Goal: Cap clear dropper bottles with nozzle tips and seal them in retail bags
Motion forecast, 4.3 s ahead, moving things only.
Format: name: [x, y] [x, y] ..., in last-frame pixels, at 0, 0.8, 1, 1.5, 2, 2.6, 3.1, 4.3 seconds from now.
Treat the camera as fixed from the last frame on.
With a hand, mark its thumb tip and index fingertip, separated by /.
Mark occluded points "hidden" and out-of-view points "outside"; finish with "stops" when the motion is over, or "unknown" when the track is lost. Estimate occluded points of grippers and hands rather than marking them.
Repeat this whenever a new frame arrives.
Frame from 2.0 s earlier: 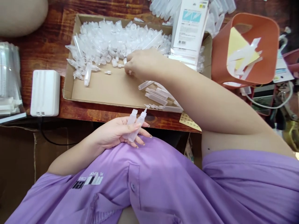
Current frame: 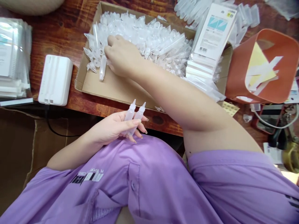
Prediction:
pair of clear dropper bottles: [133, 119] [153, 126] [156, 130] [154, 129] [150, 125] [142, 118] [140, 122] [157, 132]
small white nozzle tip: [144, 105] [169, 121] hidden hidden hidden hidden hidden hidden
small white nozzle tip: [134, 102] [159, 115] [163, 121] [165, 122] [157, 116] [146, 108] [145, 112] hidden
clear pointed cap: hidden [177, 120] [169, 127] [170, 128] [166, 123] [153, 113] [151, 116] [169, 131]
clear pointed cap: hidden hidden hidden hidden hidden hidden [132, 53] [165, 127]
left hand: [144, 121]/[146, 121] [164, 136]/[161, 135] [168, 141]/[157, 141] [167, 140]/[158, 138] [163, 134]/[160, 128] [153, 128]/[145, 130] [150, 130]/[142, 132] [168, 142]/[156, 143]
right hand: [108, 59]/[105, 56] [184, 122]/[173, 119] [172, 127]/[169, 129] [172, 132]/[165, 128] [166, 127]/[163, 126] [149, 67]/[143, 70] [132, 60]/[129, 57] [173, 128]/[161, 126]

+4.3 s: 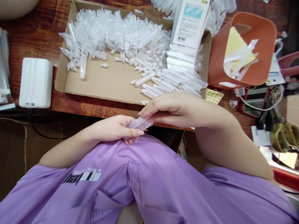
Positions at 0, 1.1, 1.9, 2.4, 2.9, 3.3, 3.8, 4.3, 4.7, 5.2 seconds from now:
pair of clear dropper bottles: [139, 125] [144, 129] [148, 128] [149, 110] [205, 105] [203, 110] [202, 107] [175, 119] [164, 122] [158, 124]
retail bag with printed card: [190, 21] [190, 21] [190, 21] [190, 21] [190, 21] [196, 7] outside [168, 61] [154, 80] [146, 94]
white adhesive liner strip: hidden hidden hidden hidden hidden hidden [200, 84] [186, 113] [170, 126] [164, 134]
clear pointed cap: [143, 118] [149, 123] hidden hidden hidden hidden hidden hidden hidden hidden
left hand: [148, 133]/[139, 135] [157, 137]/[145, 140] [160, 135]/[147, 140] [164, 108]/[159, 114] [230, 71]/[209, 71] [198, 14]/[177, 0] [232, 2]/outside [164, 68]/[175, 59] [162, 101]/[164, 94] [158, 110]/[159, 105]
right hand: [150, 119]/[140, 118] [149, 120]/[148, 121] [147, 121]/[149, 122] [184, 110]/[170, 117] [194, 110]/[177, 115] [195, 116]/[180, 115] [204, 117]/[176, 116] [179, 128]/[161, 134] [172, 137]/[153, 112] [159, 138]/[174, 93]

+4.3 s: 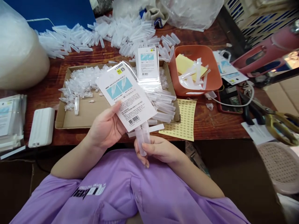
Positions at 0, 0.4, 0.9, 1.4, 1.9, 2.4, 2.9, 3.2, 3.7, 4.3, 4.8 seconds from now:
pair of clear dropper bottles: [143, 137] [138, 140] [131, 143] hidden hidden hidden hidden hidden hidden hidden hidden
retail bag with printed card: [126, 96] [122, 110] [122, 119] [121, 121] [114, 118] [118, 120] [127, 120] [127, 127] [133, 119] [131, 128] [130, 124]
white adhesive liner strip: [149, 130] [139, 143] [138, 151] [134, 157] [127, 152] [130, 159] [130, 155] [130, 162] [146, 166] [173, 174] [191, 72]
left hand: [122, 103]/[129, 96] [128, 125]/[131, 118] [129, 131]/[133, 126] [129, 137]/[133, 129] [125, 134]/[125, 123] [126, 137]/[123, 120] [126, 142]/[128, 129] [126, 148]/[129, 138] [131, 146]/[135, 134] [124, 144]/[129, 140] [125, 142]/[127, 138]
right hand: [142, 145]/[137, 151] [138, 154]/[133, 132] [135, 156]/[136, 117] [138, 133]/[133, 122] [134, 133]/[128, 121] [135, 131]/[132, 121] [135, 142]/[131, 135] [141, 150]/[139, 137] [125, 160]/[127, 159] [182, 172]/[193, 179] [196, 70]/[198, 69]

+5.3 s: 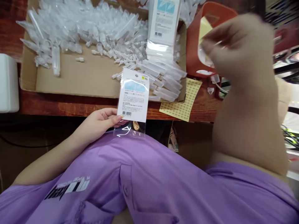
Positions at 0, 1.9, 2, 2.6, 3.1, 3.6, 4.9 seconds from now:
retail bag with printed card: [134, 97] [125, 92] [124, 92] [125, 91] [126, 96] [132, 97] [127, 108]
left hand: [127, 116]/[127, 116] [119, 119]/[121, 125] [119, 120]/[121, 126] [120, 120]/[122, 125] [119, 118]/[121, 119] [129, 124]/[125, 120] [121, 125]/[120, 127]
right hand: [202, 45]/[195, 49] [118, 112]/[119, 115] [118, 112]/[119, 114] [117, 112]/[119, 113] [140, 121]/[138, 112] [141, 128]/[141, 127] [142, 126]/[141, 127]

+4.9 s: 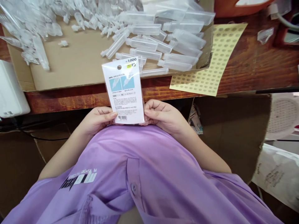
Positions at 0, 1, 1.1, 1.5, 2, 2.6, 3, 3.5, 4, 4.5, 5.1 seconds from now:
pair of clear dropper bottles: hidden hidden hidden hidden hidden [102, 72] [90, 96] [91, 103] [109, 102] [110, 108] [107, 104]
small white nozzle tip: hidden hidden hidden hidden [77, 41] [77, 41] [77, 41] [85, 65] [105, 83] [113, 97] [110, 84]
left hand: [120, 113]/[120, 115] [100, 82]/[113, 79] [79, 41]/[89, 44] outside outside [104, 62]/[114, 74] [98, 96]/[105, 93] [98, 97]/[103, 100] [119, 105]/[123, 109] [121, 113]/[115, 119] [114, 102]/[121, 102]

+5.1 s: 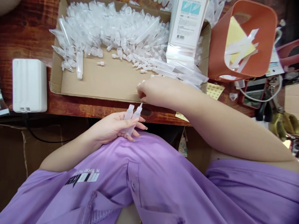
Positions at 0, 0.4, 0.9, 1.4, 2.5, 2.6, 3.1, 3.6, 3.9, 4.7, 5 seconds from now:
pair of clear dropper bottles: [131, 120] [133, 119] [139, 122] [128, 116] [140, 124] [142, 125] [148, 123] [157, 115] [145, 110] [127, 115] [142, 121]
small white nozzle tip: [141, 106] [143, 108] [140, 103] [136, 99] hidden hidden hidden hidden hidden hidden hidden
small white nozzle tip: hidden [139, 96] [143, 112] [128, 98] [146, 114] [148, 116] hidden hidden hidden [130, 101] [148, 111]
clear pointed cap: hidden hidden hidden hidden [151, 122] [155, 121] [161, 121] hidden hidden [138, 106] [155, 115]
clear pointed cap: hidden hidden hidden hidden hidden hidden hidden hidden hidden [116, 64] [152, 105]
left hand: [140, 120]/[143, 120] [144, 121]/[144, 123] [149, 125]/[143, 130] [141, 118]/[141, 118] [149, 135]/[140, 138] [150, 136]/[142, 138] [159, 136]/[151, 134] [146, 115]/[152, 108] [139, 112]/[142, 110] [137, 120]/[137, 121] [154, 128]/[145, 131]
right hand: [146, 98]/[143, 99] [140, 96]/[139, 96] [143, 112]/[144, 113] [124, 64]/[118, 66] [151, 131]/[150, 123] [148, 129]/[154, 124] [160, 131]/[153, 122] [167, 115]/[162, 114] [153, 101]/[147, 105] [114, 72]/[112, 68] [156, 109]/[147, 106]

